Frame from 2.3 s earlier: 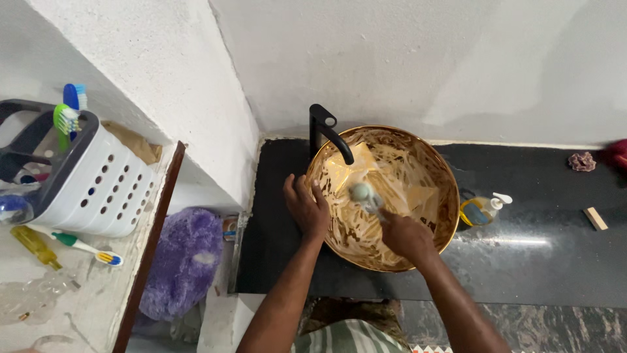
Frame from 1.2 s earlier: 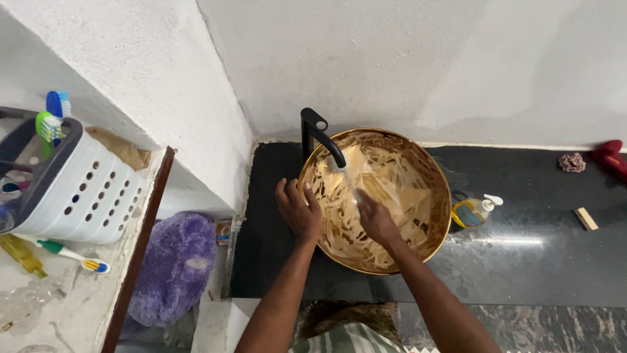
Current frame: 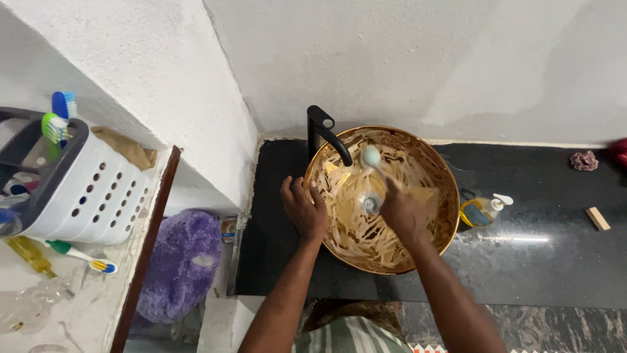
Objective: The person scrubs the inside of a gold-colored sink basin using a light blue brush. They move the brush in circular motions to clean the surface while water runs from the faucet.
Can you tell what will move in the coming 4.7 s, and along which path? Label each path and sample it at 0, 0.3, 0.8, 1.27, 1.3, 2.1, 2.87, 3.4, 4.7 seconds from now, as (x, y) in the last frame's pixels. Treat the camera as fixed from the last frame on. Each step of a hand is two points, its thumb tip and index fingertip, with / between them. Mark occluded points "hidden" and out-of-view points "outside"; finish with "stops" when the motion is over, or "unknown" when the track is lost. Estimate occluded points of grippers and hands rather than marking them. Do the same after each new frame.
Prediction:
light blue scrub brush: (384, 178) (357, 222) (381, 186) (359, 193) (359, 195) (361, 193) (373, 179) (374, 179) (413, 189)
right hand: (387, 194)/(388, 177) (366, 238)/(363, 219) (385, 205)/(387, 185) (366, 215)/(368, 195) (364, 217)/(365, 198) (364, 205)/(366, 192) (373, 199)/(377, 182) (375, 191)/(379, 175) (417, 203)/(418, 191)

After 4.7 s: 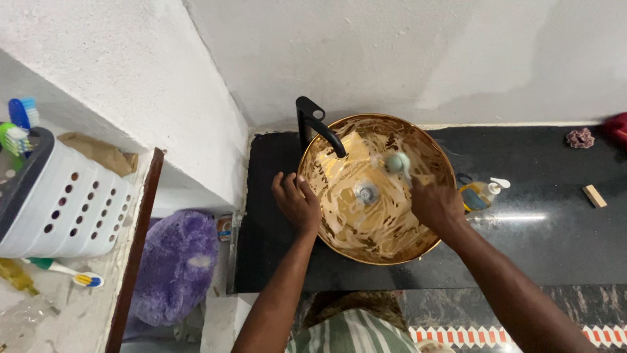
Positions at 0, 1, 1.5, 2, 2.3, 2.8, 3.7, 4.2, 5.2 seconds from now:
light blue scrub brush: (409, 178) (381, 153) (389, 165) (369, 185) (374, 172) (372, 167) (364, 189) (380, 175) (370, 224)
right hand: (414, 192)/(415, 180) (398, 165)/(381, 149) (401, 178)/(393, 170) (384, 200)/(370, 185) (381, 180)/(374, 165) (378, 185)/(375, 167) (373, 202)/(371, 193) (385, 189)/(380, 173) (390, 236)/(376, 223)

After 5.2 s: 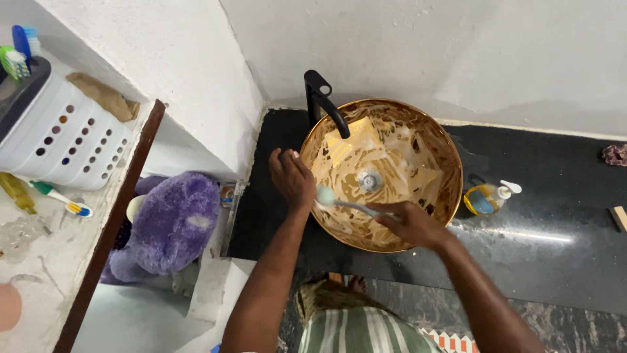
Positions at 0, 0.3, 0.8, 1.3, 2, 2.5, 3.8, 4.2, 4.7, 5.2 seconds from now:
light blue scrub brush: (360, 207) (375, 215) (379, 225) (362, 193) (391, 217) (407, 209) (397, 223) (421, 209) (420, 235) (433, 220)
right hand: (377, 221)/(367, 207) (394, 225)/(383, 214) (407, 232)/(395, 225) (379, 202)/(370, 194) (408, 219)/(400, 213) (414, 220)/(408, 211) (411, 239)/(399, 224) (436, 224)/(423, 209) (434, 248)/(422, 232) (451, 230)/(431, 220)

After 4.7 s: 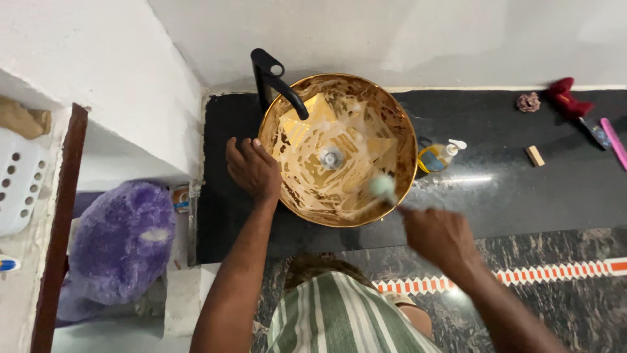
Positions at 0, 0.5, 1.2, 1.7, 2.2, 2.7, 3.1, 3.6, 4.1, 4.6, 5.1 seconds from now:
light blue scrub brush: (398, 206) (407, 190) (393, 175) (357, 190) (357, 201) (376, 170) (369, 192) (377, 171) (376, 195) (387, 170) (388, 161)
left hand: (255, 142)/(248, 140) (255, 141)/(247, 140) (318, 158)/(307, 144) (363, 199)/(358, 200) (358, 209)/(362, 196) (381, 179)/(385, 167) (368, 201)/(372, 186) (382, 178)/(385, 159) (375, 206)/(379, 185) (382, 183)/(386, 160) (383, 176)/(384, 149)
right hand: (413, 216)/(399, 203) (425, 196)/(404, 190) (396, 203)/(408, 185) (375, 232)/(381, 213) (437, 181)/(425, 172) (430, 183)/(418, 167) (434, 185)/(423, 172) (432, 186)/(422, 173) stops

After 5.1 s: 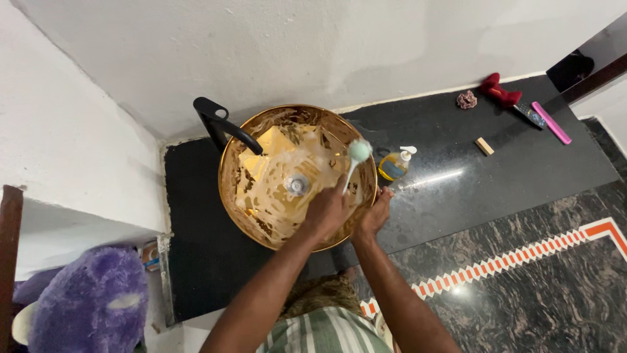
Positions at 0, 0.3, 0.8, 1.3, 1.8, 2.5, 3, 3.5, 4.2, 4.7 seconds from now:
light blue scrub brush: (348, 179) (339, 209) (320, 154) (352, 173) (318, 151) (349, 176) (381, 179) (317, 139) (346, 168) (303, 153)
left hand: (346, 195)/(342, 169) (338, 224)/(334, 202) (325, 173)/(317, 155) (354, 190)/(347, 169) (320, 169)/(314, 151) (332, 177)/(344, 184) (281, 189)/(268, 178) (250, 195)/(230, 184) stops
right hand: (391, 194)/(381, 185) (389, 194)/(381, 184) (390, 196)/(374, 187) (387, 195)/(382, 184) (389, 196)/(379, 186) (339, 193)/(343, 177) (381, 200)/(387, 182) (323, 154)/(323, 141) (350, 194)/(345, 172) (317, 180)/(306, 155)

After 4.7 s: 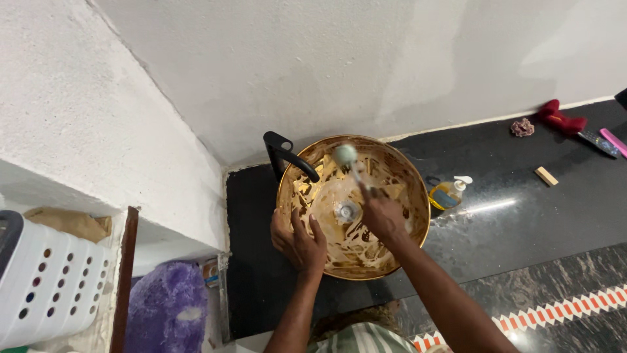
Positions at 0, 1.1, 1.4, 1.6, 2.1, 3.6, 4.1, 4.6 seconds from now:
light blue scrub brush: (359, 179) (325, 195) (344, 180) (326, 201) (332, 231) (330, 214) (348, 194) (359, 188)
left hand: (311, 218)/(296, 208) (307, 219)/(289, 209) (305, 222)/(287, 211) (296, 226)/(280, 215) (284, 233)/(272, 225) (293, 230)/(277, 224) stops
right hand: (372, 206)/(362, 181) (339, 216)/(336, 201) (351, 201)/(350, 185) (339, 216)/(334, 198) (354, 242)/(344, 230) (344, 230)/(337, 214) (361, 213)/(352, 195) (371, 210)/(365, 192)

